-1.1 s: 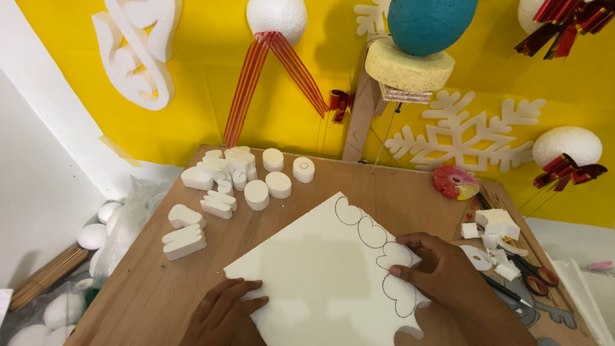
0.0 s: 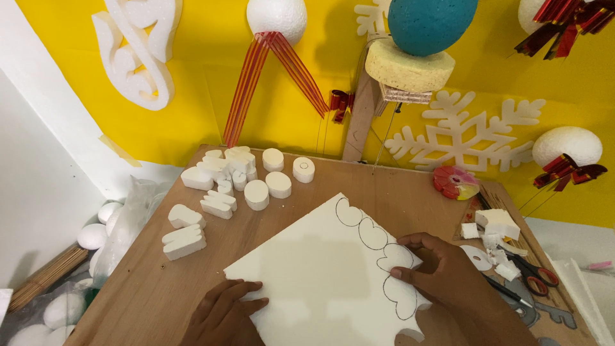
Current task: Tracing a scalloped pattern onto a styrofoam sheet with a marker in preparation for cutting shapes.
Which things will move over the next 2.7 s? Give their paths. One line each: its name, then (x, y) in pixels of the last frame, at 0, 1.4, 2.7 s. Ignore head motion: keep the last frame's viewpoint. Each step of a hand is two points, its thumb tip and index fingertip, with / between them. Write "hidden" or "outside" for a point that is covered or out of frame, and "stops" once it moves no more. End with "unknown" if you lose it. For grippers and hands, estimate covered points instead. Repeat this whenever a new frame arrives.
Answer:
left hand: (248, 314)/(265, 305) (261, 325)/(266, 306) (260, 332)/(254, 297)
right hand: (393, 272)/(397, 243) (393, 274)/(397, 245) (397, 234)/(396, 227)

